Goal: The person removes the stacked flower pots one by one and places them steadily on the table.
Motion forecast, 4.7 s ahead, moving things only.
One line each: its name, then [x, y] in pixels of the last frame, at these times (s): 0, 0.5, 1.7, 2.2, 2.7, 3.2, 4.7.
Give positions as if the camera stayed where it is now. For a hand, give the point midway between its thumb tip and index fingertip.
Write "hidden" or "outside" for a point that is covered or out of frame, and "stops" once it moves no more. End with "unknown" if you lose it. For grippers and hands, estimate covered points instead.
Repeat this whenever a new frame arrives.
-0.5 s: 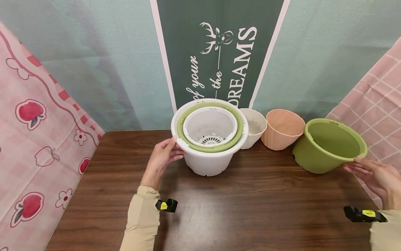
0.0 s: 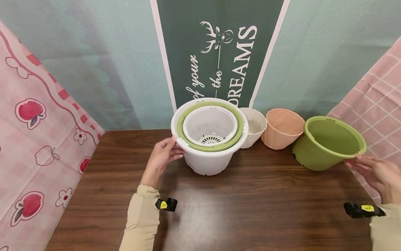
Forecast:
green plastic flower pot: [328, 143] [328, 142] [329, 140] [329, 137] [328, 135] [327, 133] [327, 130]
right hand: [366, 157] [361, 157] [356, 157] [355, 153] unknown

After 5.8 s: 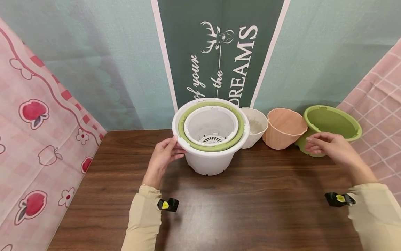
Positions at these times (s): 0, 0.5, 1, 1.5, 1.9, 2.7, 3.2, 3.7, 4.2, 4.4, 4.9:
right hand: [315, 140] [301, 137] [289, 133] [284, 129] [274, 127] [257, 124] [252, 121] [246, 117] [242, 118] stops

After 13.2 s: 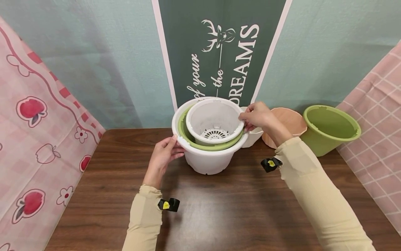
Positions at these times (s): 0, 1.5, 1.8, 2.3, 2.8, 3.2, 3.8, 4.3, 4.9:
right hand: [247, 119] [244, 117] [244, 117] [246, 119] [246, 122] [245, 120] [244, 116] [244, 111] [245, 110]

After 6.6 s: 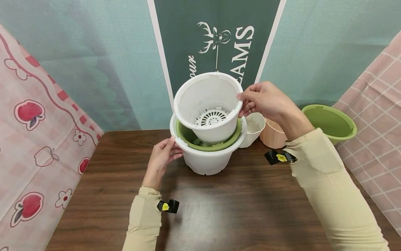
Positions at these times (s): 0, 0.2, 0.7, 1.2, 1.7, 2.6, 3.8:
small white flower pot with slotted base: [209, 107] [209, 106] [210, 105] [212, 103] [216, 101] [228, 96] [246, 96]
right hand: [242, 99] [242, 98] [243, 97] [246, 96] [251, 94] [262, 89] [283, 89]

